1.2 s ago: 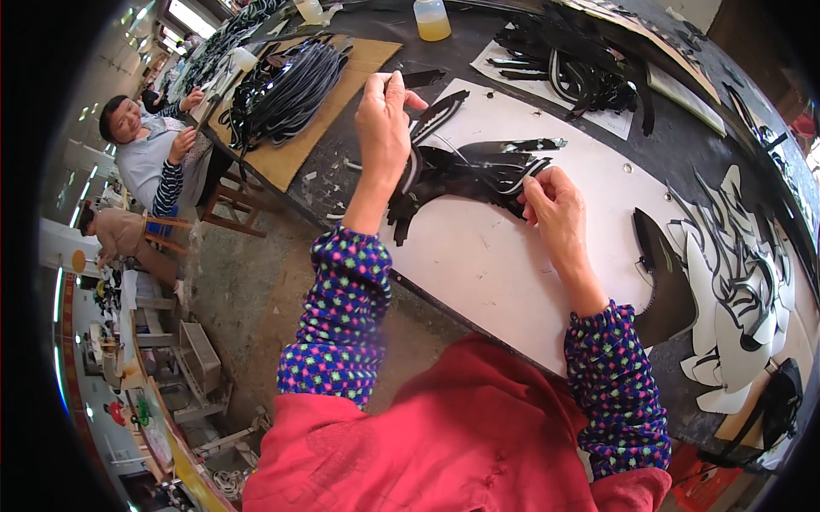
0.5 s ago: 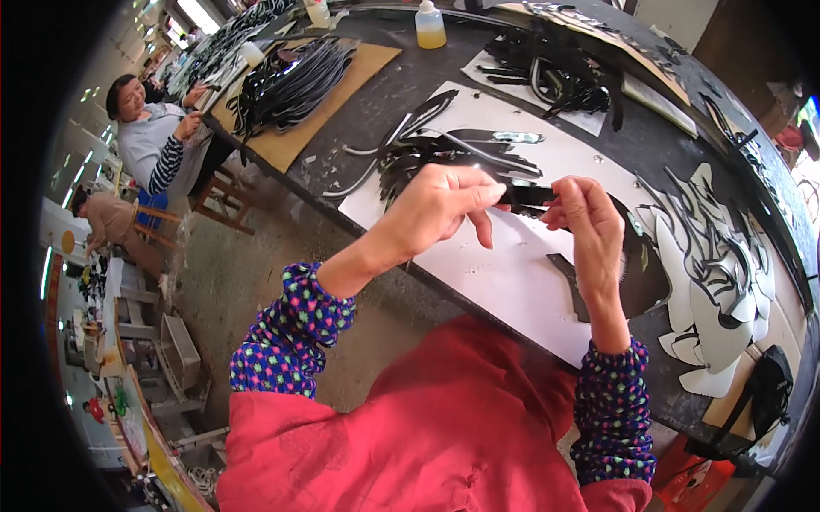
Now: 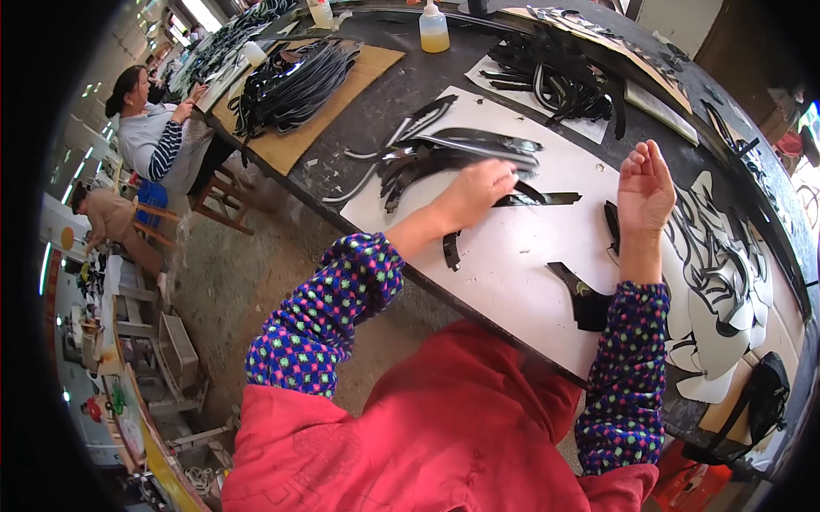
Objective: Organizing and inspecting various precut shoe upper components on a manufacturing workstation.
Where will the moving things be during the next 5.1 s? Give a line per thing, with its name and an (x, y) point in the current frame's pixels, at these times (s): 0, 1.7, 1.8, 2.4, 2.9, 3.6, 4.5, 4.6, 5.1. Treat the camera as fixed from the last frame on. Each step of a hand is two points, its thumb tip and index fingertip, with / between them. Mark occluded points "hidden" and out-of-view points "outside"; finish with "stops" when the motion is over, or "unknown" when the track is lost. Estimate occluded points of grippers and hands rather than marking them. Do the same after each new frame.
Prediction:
curved glossy black strip: (493, 202) (499, 275) (499, 275) (499, 275) (498, 278) (499, 278) (484, 249) (481, 249) (439, 267)
black U-shaped shoe upper: (602, 307) (624, 291) (626, 291) (626, 290) (625, 289) (628, 294) (630, 292) (612, 291) (603, 359)
left hand: (512, 186)/(510, 181) (511, 298)/(524, 290) (511, 298)/(524, 291) (510, 300)/(524, 292) (512, 302)/(536, 297) (514, 298)/(535, 289) (508, 317)/(517, 301) (569, 370)/(581, 323) (538, 336)/(577, 316)
right hand: (658, 151)/(649, 142) (565, 303)/(569, 307) (566, 303)/(569, 307) (564, 301)/(567, 305) (562, 302)/(565, 303) (559, 307)/(564, 306) (567, 230)/(569, 197) (632, 240)/(639, 215) (691, 346)/(702, 327)

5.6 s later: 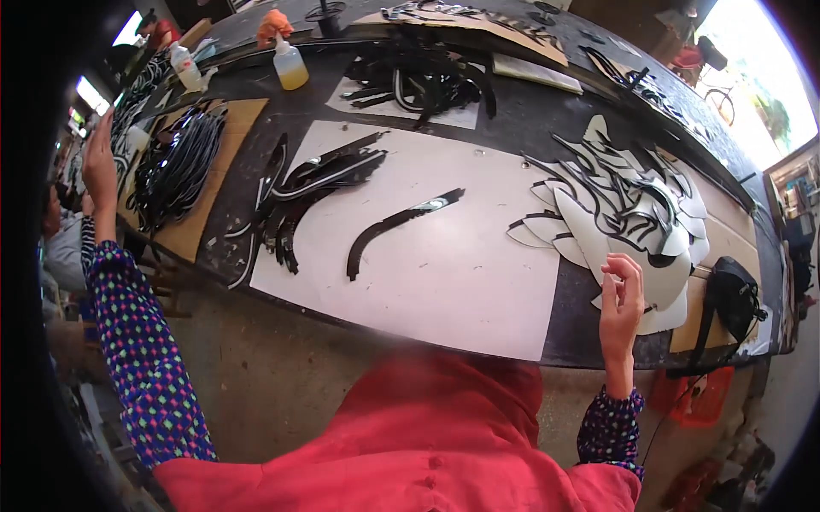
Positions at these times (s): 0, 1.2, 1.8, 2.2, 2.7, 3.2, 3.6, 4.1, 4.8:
white shoe upper with black edging: hidden (689, 208) (685, 204) (681, 198) (715, 207) (505, 271) (507, 269) (499, 276) (519, 287)
black shoe upper with white backing: hidden hidden hidden hidden hidden hidden hidden (689, 217) (710, 207)
left hand: (106, 131)/(109, 108) (409, 285)/(438, 272) (437, 296)/(474, 283) (442, 309)/(478, 300) (485, 311)/(515, 302) (437, 355)/(454, 357) (486, 316)/(508, 310) (489, 328)/(495, 273) (498, 342)/(534, 311)
right hand: (608, 277)/(611, 260) (691, 226)/(692, 216) (700, 214)/(693, 202) (694, 216)/(689, 194) (760, 192)/(753, 181) (536, 337)/(519, 319) (659, 269)/(660, 255) (696, 235)/(698, 215) (728, 190)/(731, 189)

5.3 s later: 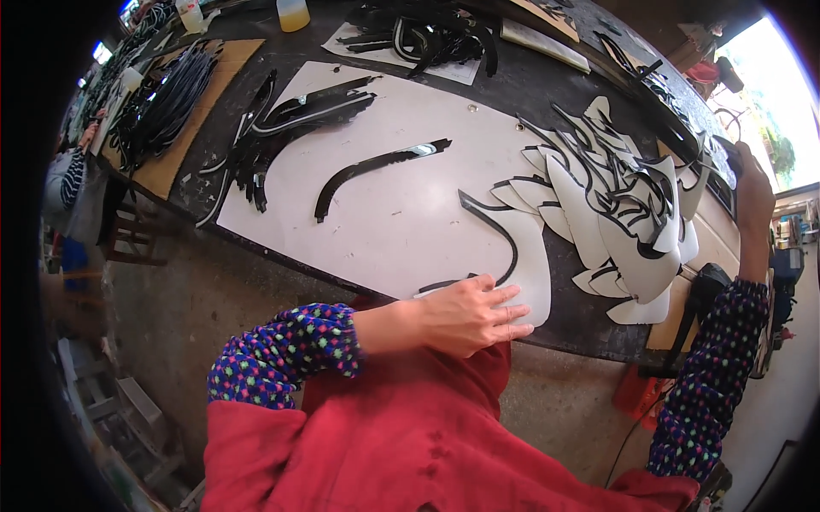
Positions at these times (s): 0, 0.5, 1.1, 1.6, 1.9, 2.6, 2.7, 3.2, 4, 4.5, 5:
curved glossy black strip: (370, 164) (370, 164) (370, 164) (361, 169) (347, 165) (331, 222) (329, 226) (329, 231) stops
white shoe upper with black edging: (528, 282) (550, 182) (548, 229) (493, 191) stops
black shoe upper with white backing: (712, 166) (764, 180) (742, 248) (631, 240) (533, 275) (495, 231) (493, 223) (487, 217) (481, 209) stops
left hand: (495, 333)/(525, 325) (542, 252)/(572, 226) (588, 190)/(595, 172) (417, 166)/(425, 151) (383, 182)/(402, 167) (382, 244)/(392, 230) (380, 252)/(389, 239) (376, 261)/(386, 249) (378, 261)/(385, 250) (384, 262)/(400, 250) (388, 260)/(402, 247)
right hand: (750, 163)/(748, 139) (791, 137)/(790, 114) (786, 218)/(789, 197) (682, 180)/(682, 159) (556, 209)/(556, 191) (468, 242)/(470, 233) (452, 242)/(453, 237) (431, 247)/(439, 253) (430, 246)/(441, 253) stops

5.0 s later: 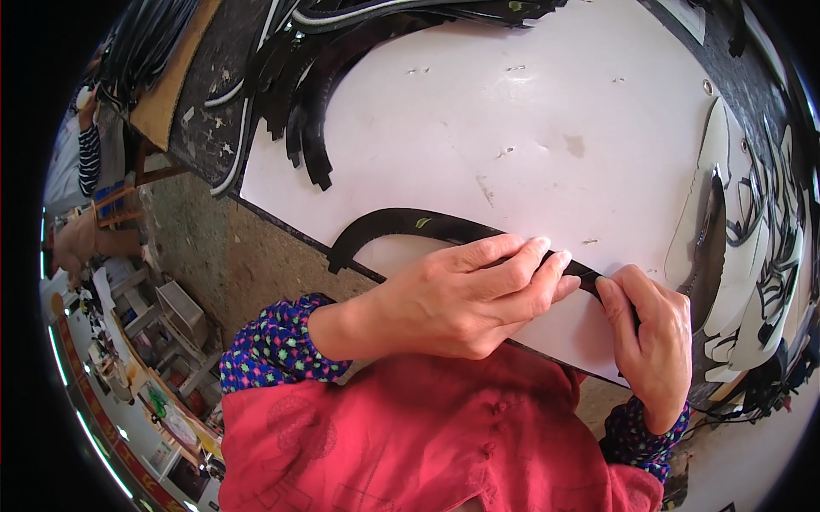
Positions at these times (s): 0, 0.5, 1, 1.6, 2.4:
curved glossy black strip: (452, 229) (453, 222) (448, 219) (453, 203) (447, 212)
left hand: (538, 286)/(566, 276) (504, 285)/(542, 269) (527, 282)/(569, 268) (525, 283)/(569, 264) (541, 280)/(587, 263)
right hand: (609, 282)/(622, 303) (607, 278)/(620, 300) (604, 280)/(618, 299) (633, 279)/(647, 281) (628, 272)/(641, 281)

